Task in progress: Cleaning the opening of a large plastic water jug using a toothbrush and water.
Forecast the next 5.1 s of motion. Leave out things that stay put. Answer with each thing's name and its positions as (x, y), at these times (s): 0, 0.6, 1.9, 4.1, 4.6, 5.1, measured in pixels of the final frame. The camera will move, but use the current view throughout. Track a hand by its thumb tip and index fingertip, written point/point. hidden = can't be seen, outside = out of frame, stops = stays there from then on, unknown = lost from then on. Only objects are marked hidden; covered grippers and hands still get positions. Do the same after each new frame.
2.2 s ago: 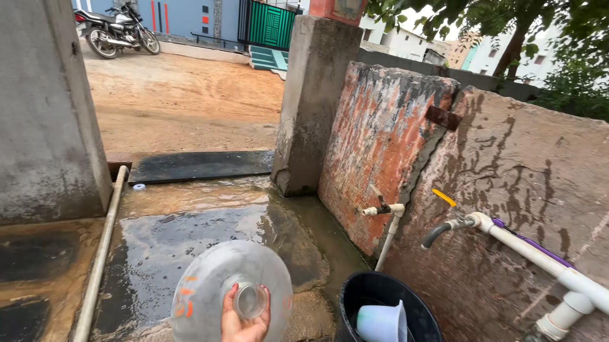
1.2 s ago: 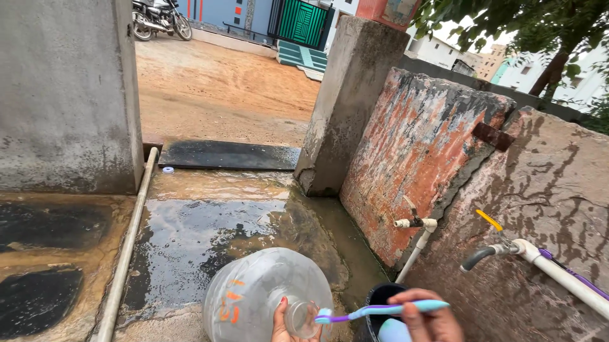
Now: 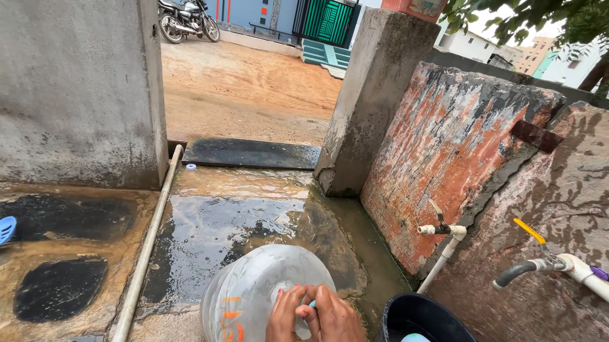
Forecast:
large translucent plastic water jug: (268, 298) (266, 281) (252, 296) (257, 283) (277, 279) (279, 280)
purple and light blue toothbrush: (310, 306) (306, 284) (297, 281) hidden (302, 274) (294, 276)
left hand: (308, 314)/(304, 285) (306, 289)/(306, 269) (292, 306)/(295, 266) (293, 245)/(297, 244) (319, 290)/(316, 268) (313, 292)/(300, 268)
right hand: (301, 305)/(314, 300) (317, 259)/(316, 272) (301, 266)/(297, 270) outside/(274, 292) (307, 260)/(307, 259) (295, 263)/(294, 264)

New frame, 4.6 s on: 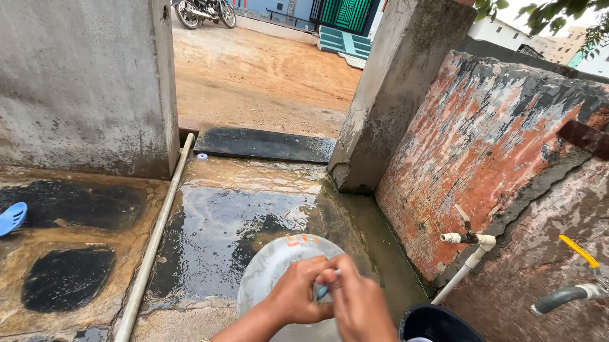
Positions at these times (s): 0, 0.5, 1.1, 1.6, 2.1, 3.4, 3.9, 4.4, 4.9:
large translucent plastic water jug: (295, 290) (297, 292) (292, 297) (295, 301) (303, 310) (307, 313) (313, 315) (315, 310) (306, 308)
purple and light blue toothbrush: (324, 288) (316, 292) (324, 276) (334, 288) (324, 292) (346, 291) (327, 301) (322, 288) (328, 296)
left hand: (341, 305)/(338, 279) (335, 307)/(320, 279) (344, 290)/(340, 270) (342, 302)/(338, 288) (341, 312)/(329, 273) (345, 322)/(344, 297) (347, 321)/(347, 300) (333, 318)/(336, 282) (330, 322)/(337, 289)
right hand: (330, 272)/(330, 271) (318, 277)/(316, 277) (320, 270)/(325, 271) (345, 277)/(341, 276) (323, 276)/(328, 284) (352, 275)/(347, 276) (338, 284)/(334, 282) (319, 294)/(324, 295) (324, 285)/(324, 284)

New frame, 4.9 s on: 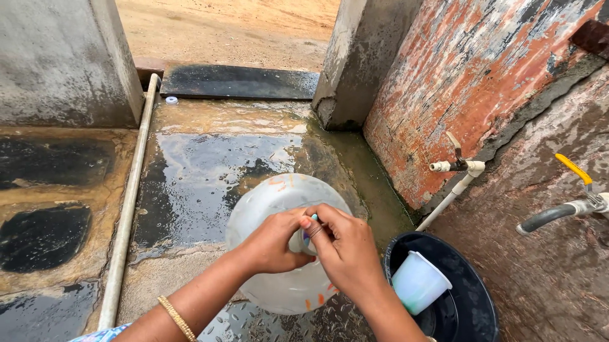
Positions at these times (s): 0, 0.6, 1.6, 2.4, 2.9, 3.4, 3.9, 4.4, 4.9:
large translucent plastic water jug: (289, 244) (278, 239) (269, 240) (273, 243) (274, 244) (274, 242) (275, 239) (285, 241) (276, 245)
purple and light blue toothbrush: (309, 231) (298, 230) (299, 232) (291, 229) (294, 228) (309, 223) (315, 225) (307, 221) (302, 217)
left hand: (314, 256)/(321, 223) (313, 248)/(310, 222) (308, 253)/(313, 223) (315, 256)/(313, 204) (312, 250)/(311, 219) (310, 247)/(311, 215) (307, 250)/(317, 209) (306, 254)/(318, 213) (304, 251)/(317, 197)
right hand: (305, 220)/(306, 219) (302, 219)/(303, 222) (307, 218)/(303, 228) (290, 215)/(292, 219) (298, 210)/(299, 221) (318, 200)/(312, 209) (327, 200)/(321, 213) (283, 219)/(290, 222) (304, 195)/(302, 209)

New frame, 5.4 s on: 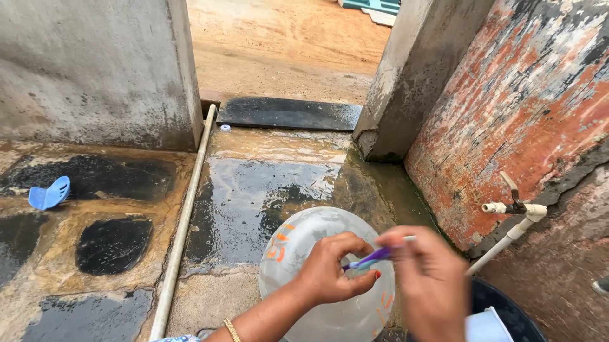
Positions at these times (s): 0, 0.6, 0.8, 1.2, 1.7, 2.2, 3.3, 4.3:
large translucent plastic water jug: (326, 276) (313, 272) (318, 275) (328, 276) (316, 274) (312, 270) (313, 273) (329, 274)
purple and light blue toothbrush: (378, 255) (381, 250) (349, 257) (351, 259) (365, 258) (392, 259) (369, 266) (398, 283)
left hand: (374, 275)/(372, 253) (363, 260)/(355, 244) (374, 267)/(355, 231) (369, 282)/(365, 245) (375, 277)/(364, 246) (372, 280)/(368, 250) (366, 278)/(362, 249) (377, 292)/(374, 261)
right hand: (395, 235)/(384, 240) (416, 231)/(395, 239) (355, 242)/(353, 246) (356, 244)/(355, 249) (372, 243)/(370, 246) (422, 241)/(404, 246) (425, 245)/(399, 257) (453, 257)/(423, 274)

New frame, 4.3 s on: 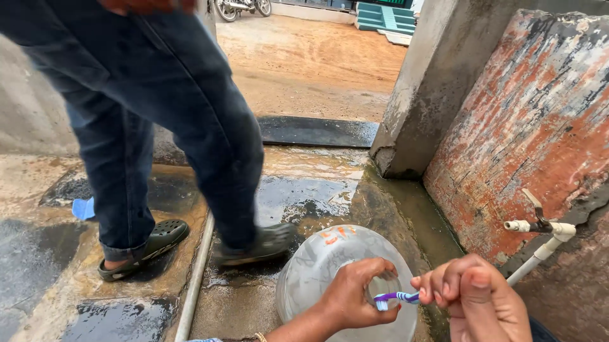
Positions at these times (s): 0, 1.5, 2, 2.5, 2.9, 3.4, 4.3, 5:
large translucent plastic water jug: (346, 289) (355, 309) (359, 307) (353, 310) (353, 305) (357, 303) (379, 309) (371, 306)
purple and light blue toothbrush: (414, 297) (384, 305) (426, 314) (401, 312) (391, 305) (397, 312) (429, 314) (404, 300)
left hand: (395, 308)/(391, 276) (414, 340)/(408, 295) (418, 339)/(408, 305) (416, 338)/(403, 303) (415, 337)/(406, 305) (406, 331)/(400, 292) outside/(425, 301) (411, 323)/(405, 278)
right hand: (469, 271)/(440, 289) (396, 282)/(395, 293) (454, 292)/(436, 299) (411, 292)/(404, 295) (404, 284)/(400, 291) (404, 296)/(399, 286) (444, 289)/(434, 297) (410, 283)/(401, 284)

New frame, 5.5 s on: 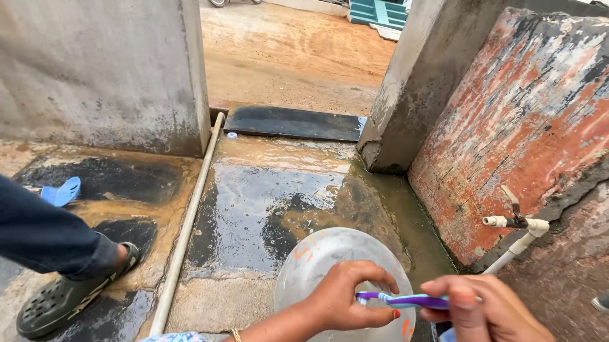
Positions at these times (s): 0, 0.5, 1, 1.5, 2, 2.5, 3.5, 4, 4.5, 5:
large translucent plastic water jug: (343, 290) (331, 285) (332, 284) (328, 276) (320, 262) (317, 267) (323, 266) (321, 266) (323, 262) (320, 271)
purple and light blue toothbrush: (417, 301) (362, 290) (376, 300) (370, 285) (376, 281) (380, 279) (371, 279) (365, 279) (395, 279) (375, 281)
left hand: (391, 317)/(390, 291) (383, 307)/(379, 286) (376, 308)/(376, 283) (371, 306)/(370, 268) (373, 273)/(378, 271) (371, 279)/(375, 265) (376, 283)/(373, 275) (371, 279)/(372, 270) (373, 280)/(372, 273) (371, 292)/(373, 263)
right hand: (438, 283)/(419, 284) (372, 268)/(369, 278) (406, 279)/(398, 286) (375, 259)/(372, 278) (382, 264)/(375, 269) (389, 261)/(380, 269) (388, 263)/(383, 273) (372, 256)/(372, 269) (403, 264)/(396, 271) (382, 264)/(378, 269)

